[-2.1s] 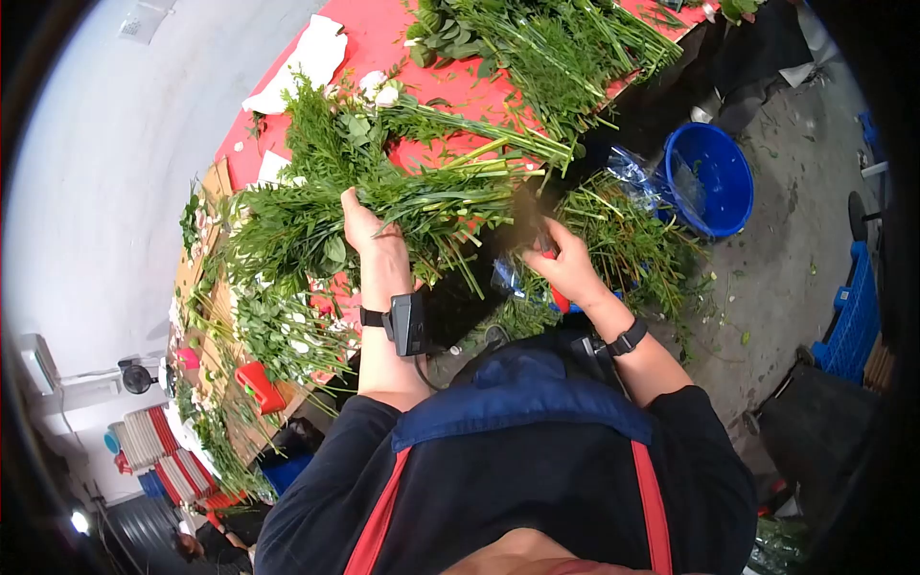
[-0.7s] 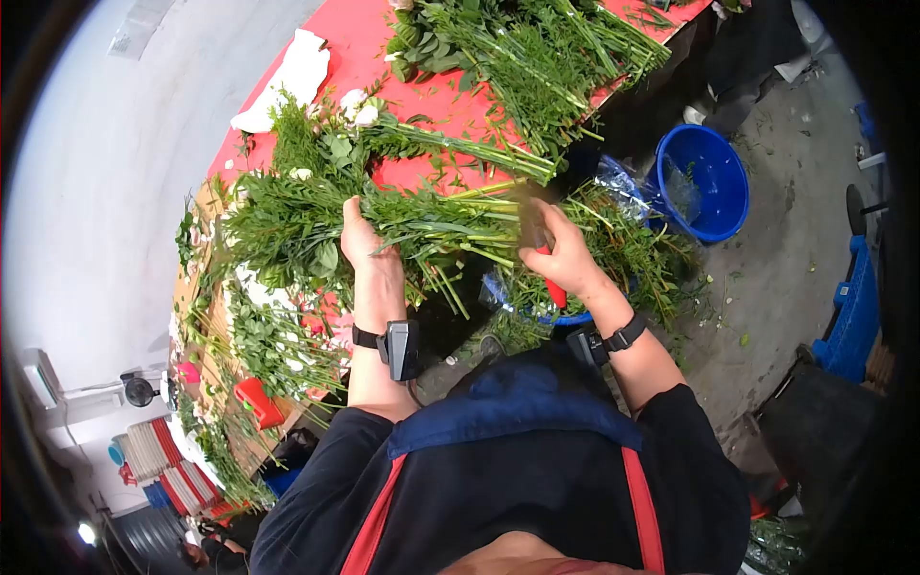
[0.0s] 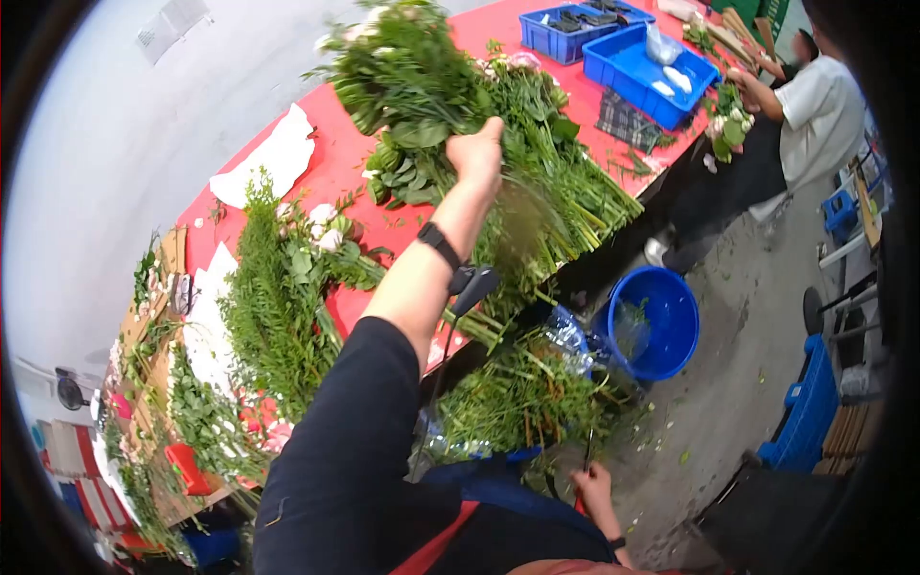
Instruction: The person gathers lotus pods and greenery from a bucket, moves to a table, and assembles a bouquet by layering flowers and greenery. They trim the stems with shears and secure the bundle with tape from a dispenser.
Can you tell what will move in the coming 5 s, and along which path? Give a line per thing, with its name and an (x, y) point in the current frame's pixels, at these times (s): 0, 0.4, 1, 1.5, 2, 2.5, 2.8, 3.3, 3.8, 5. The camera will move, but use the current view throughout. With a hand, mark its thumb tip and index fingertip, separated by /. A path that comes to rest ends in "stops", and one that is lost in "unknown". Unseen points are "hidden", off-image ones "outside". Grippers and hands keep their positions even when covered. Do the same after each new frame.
large leafy bouquet with lotus pods: (453, 122) (509, 127) (546, 150) stops
red-handled shears: (585, 474) (596, 471) (559, 451) (486, 460) (480, 471) (490, 487) (457, 494) (464, 495) (454, 499) (461, 488)
small bunch of white flowers: (374, 273) (374, 273) (388, 278) (390, 262) (386, 279) stops
bunch of pale pink roses: (313, 287) (313, 287) (313, 287) (313, 287) (325, 321) (323, 267) (298, 258) (338, 358) (342, 374) (354, 369)
left hand: (497, 121)/(483, 122) (540, 133)/(485, 139) (389, 278)/(386, 282) (382, 250)/(381, 252) (326, 315)/(312, 325) (306, 257)/(321, 257) (313, 289)/(318, 267) (371, 397)/(379, 379) (377, 399)/(387, 387) (379, 386)/(391, 381)
right hand: (573, 475)/(578, 471) (582, 482)/(589, 478) (544, 455)/(555, 443) (469, 466)/(480, 432) (460, 473)/(477, 442) (469, 491)/(493, 459) (433, 495)/(455, 456) (457, 478)/(468, 448) (444, 480)/(449, 460) (451, 471)/(456, 456)

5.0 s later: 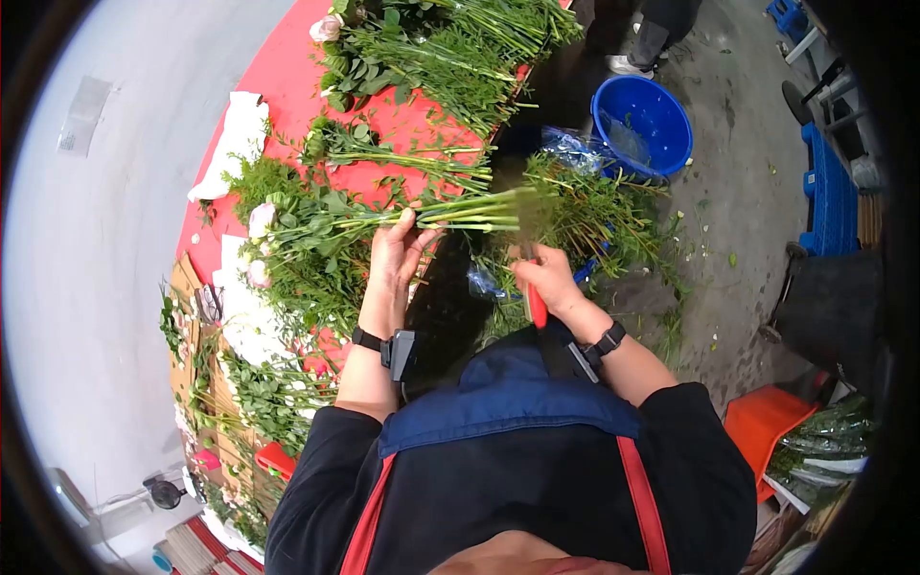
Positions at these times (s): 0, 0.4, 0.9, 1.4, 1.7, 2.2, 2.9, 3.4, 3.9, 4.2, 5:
red-handled shears: (530, 280) (541, 262) (576, 264) (564, 255) (565, 265) (570, 260) (545, 250) (383, 218) (384, 207) stops
bunch of pale pink roses: (381, 220) (390, 204) (378, 131) (393, 128) (389, 128) (390, 112) stops
feathery greenery bunch with added flowers: hidden hidden hidden hidden hidden hidden hidden hidden (307, 282) (268, 310) (263, 448)
left hand: (407, 209)/(418, 205) (418, 191)/(429, 189) (419, 128)/(417, 136) (409, 121)/(410, 133) (403, 140)/(404, 134) (417, 132)/(411, 118) (374, 195)/(363, 192) (293, 305)/(278, 300) (331, 435)/(333, 429) (320, 431)/(323, 424) (255, 453)/(262, 430)
right hand: (513, 267)/(512, 255) (526, 246)/(516, 230) (553, 254)/(551, 249) (533, 259)/(532, 248) (535, 279)/(537, 259) (543, 274)/(545, 255) (510, 267)/(510, 245) (372, 247)/(370, 219) (323, 294)/(334, 291) (282, 304)/(285, 303) (337, 435)/(341, 428)

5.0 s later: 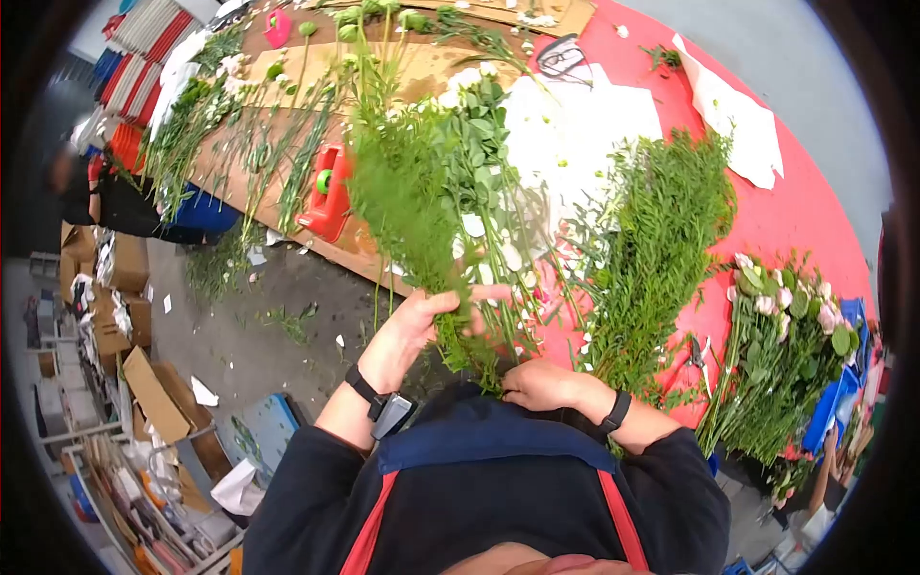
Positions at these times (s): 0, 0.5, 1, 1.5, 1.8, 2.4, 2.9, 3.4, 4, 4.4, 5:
feathery greenery bunch with added flowers: (424, 244) (321, 250) (252, 273) (204, 283) (214, 259) (310, 152) (304, 117) (308, 101) (273, 112) (253, 127) (153, 234)
white rose stems: hidden (493, 149) (488, 135) (467, 184) (473, 186) (353, 136) (336, 109) (313, 86) (269, 97) (247, 105) (151, 223)
green ball dianthus stem: (482, 39) (482, 39) (482, 39) (482, 39) (482, 39) (482, 39) (482, 39) (482, 39) (469, 29) (302, 61) (172, 200)
left hand: (460, 292)/(481, 263) (360, 278)/(378, 287) (276, 280)/(296, 281) (218, 294)/(234, 296) (226, 274)/(245, 276) (317, 172)/(334, 176) (310, 118)/(325, 115) (301, 113)/(319, 112) (279, 107)/(292, 113) (260, 118)/(273, 119) (158, 248)/(166, 237)
right hand: (508, 398)/(513, 394) (511, 190)/(521, 187) (531, 215)/(542, 204) (484, 245)/(500, 243) (474, 254)/(492, 253) (342, 224)/(346, 219) (327, 183)/(330, 175) (313, 145)/(317, 143) (491, 39)/(500, 39) (299, 109)/(307, 107) (157, 237)/(156, 230)

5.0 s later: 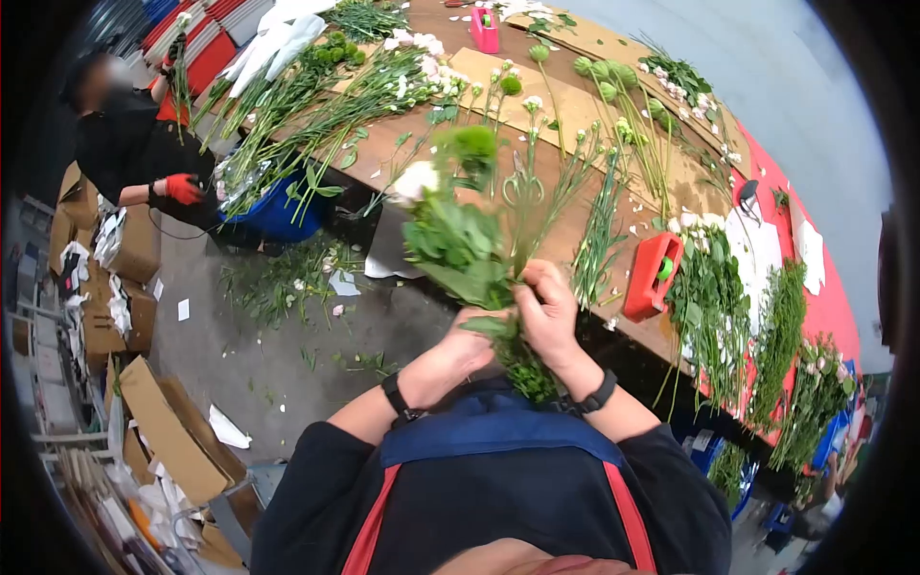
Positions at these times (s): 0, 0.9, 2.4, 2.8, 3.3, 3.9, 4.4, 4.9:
feathery greenery bunch with added flowers: (474, 273) (410, 206) (475, 146) (460, 149) (401, 131) (335, 138) (352, 137) (368, 141)
white rose stems: (453, 244) (381, 180) (459, 123) (441, 131) (383, 119) (317, 127) (336, 122) (354, 125)
green ball dianthus stem: (489, 216) (399, 165) (478, 124) (459, 126) hidden hidden hidden hidden
budding carnation stem: (553, 201) (563, 205) (481, 142) (466, 145) hidden hidden hidden hidden
pale yellow carnation stem: hidden (577, 183) (584, 160) (533, 130) (416, 137) hidden hidden hidden
pale pink carnation stem: hidden (499, 124) (499, 124) (499, 124) (499, 124) (496, 131) (492, 140) (478, 147)
left hand: (509, 308)/(519, 289) (424, 203)/(432, 209) (498, 150)/(499, 156) (483, 156)/(486, 159) (419, 138)/(427, 147) (345, 132)/(348, 142) (365, 130)/(364, 142) (381, 134)/(379, 145)
right hand: (519, 288)/(519, 275) (553, 206)/(564, 212) (583, 195)/(586, 196) (576, 171)/(579, 165) (444, 174)/(445, 180) (479, 132)/(487, 136) (465, 153)/(476, 161) (465, 153)/(467, 158)

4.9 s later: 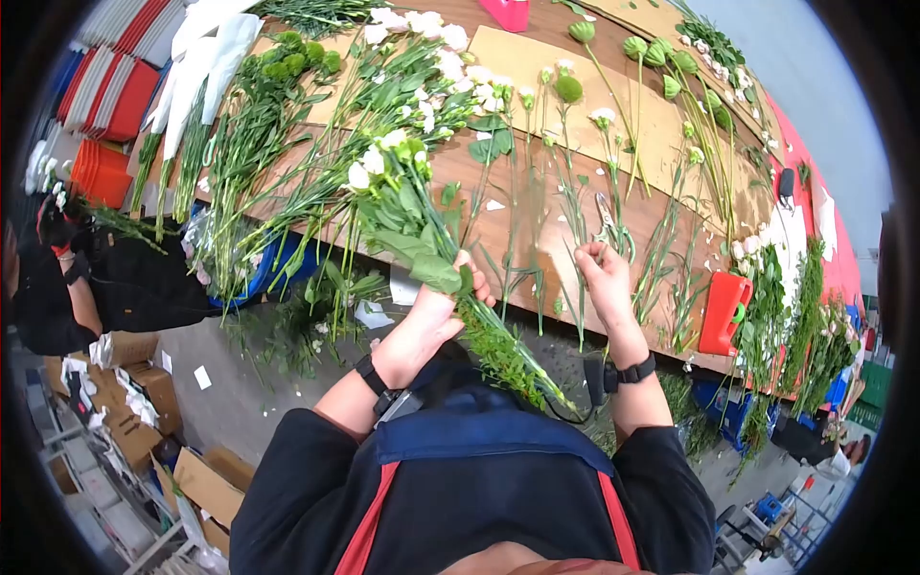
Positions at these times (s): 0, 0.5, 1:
feathery greenery bunch with added flowers: (446, 266) (448, 263) (445, 238)
pale pink carnation stem: (572, 216) (517, 236) (474, 248)
left hand: (464, 251)/(467, 271) (471, 254)/(478, 270) (485, 252)/(488, 262)
right hand: (580, 253)/(578, 254) (546, 316)/(549, 313) (519, 335)/(523, 324)

